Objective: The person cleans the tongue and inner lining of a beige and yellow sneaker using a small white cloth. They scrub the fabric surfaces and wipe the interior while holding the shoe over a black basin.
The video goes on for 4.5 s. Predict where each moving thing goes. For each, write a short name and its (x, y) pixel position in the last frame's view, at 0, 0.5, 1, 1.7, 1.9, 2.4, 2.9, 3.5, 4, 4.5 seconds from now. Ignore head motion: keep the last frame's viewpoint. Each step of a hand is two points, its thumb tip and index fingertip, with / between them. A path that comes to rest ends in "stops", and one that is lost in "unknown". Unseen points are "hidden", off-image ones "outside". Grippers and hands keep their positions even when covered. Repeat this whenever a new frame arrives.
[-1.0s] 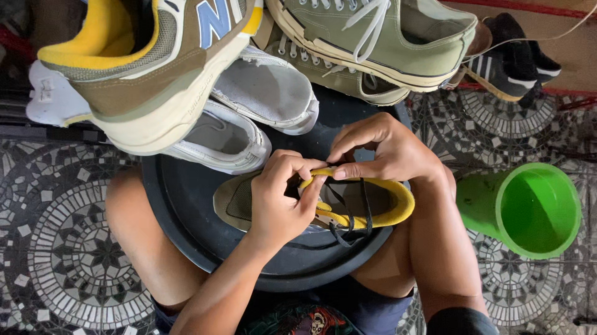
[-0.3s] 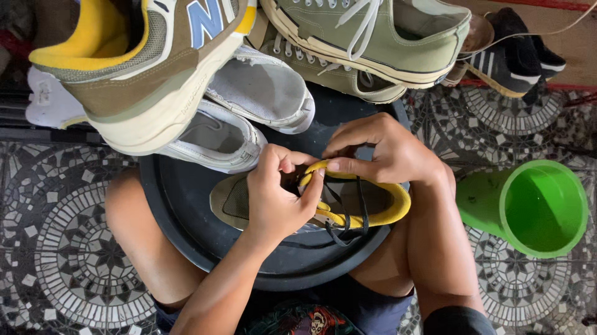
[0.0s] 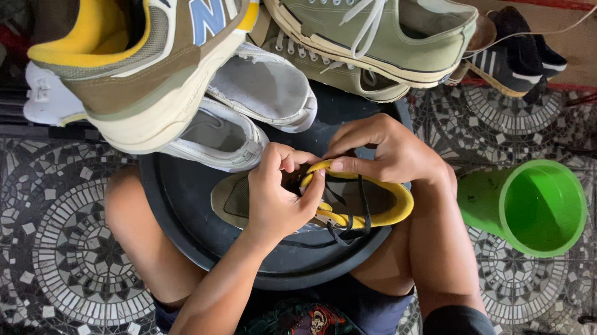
beige and yellow sneaker with black laces: (314, 198) (311, 199) (315, 198) (314, 197) (311, 199) (307, 202) (306, 202) (301, 206) stops
left hand: (319, 169)/(294, 174) (321, 167)/(296, 175) (318, 168)/(298, 180) (325, 173)/(307, 178) (329, 165)/(301, 160) (323, 167)/(296, 161) (323, 177)/(312, 171) (296, 215)/(295, 223) (302, 212)/(295, 187) (307, 213)/(312, 199)
right hand: (329, 162)/(321, 165) (330, 156)/(317, 161) (332, 156)/(321, 163) (358, 142)/(355, 139) (346, 180)/(346, 177) (341, 176)/(340, 179) (336, 178)/(343, 183) (321, 208)/(321, 215) (326, 206)/(323, 205) (326, 212)/(325, 212)

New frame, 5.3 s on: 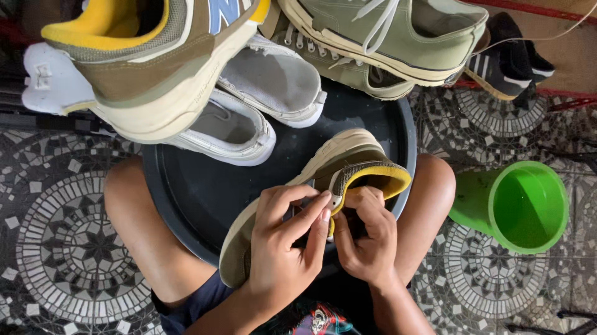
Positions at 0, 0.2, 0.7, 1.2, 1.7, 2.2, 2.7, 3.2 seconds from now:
beige and yellow sneaker with black laces: (313, 201) (313, 200) (301, 190) (300, 193) (296, 190) stops
left hand: (325, 210)/(332, 193) (334, 220)/(326, 189) (297, 188)/(292, 161) (300, 175)/(293, 159) (287, 160)/(297, 151) (290, 162)/(298, 153) (285, 158)/(297, 152) (286, 169)/(298, 159)
right hand: (338, 209)/(336, 211) (350, 203)/(346, 203) (354, 202)/(351, 199) (346, 192)/(344, 185) (308, 165)/(310, 165) (301, 168)/(300, 169) (300, 163)/(297, 164) (370, 179)/(359, 175)

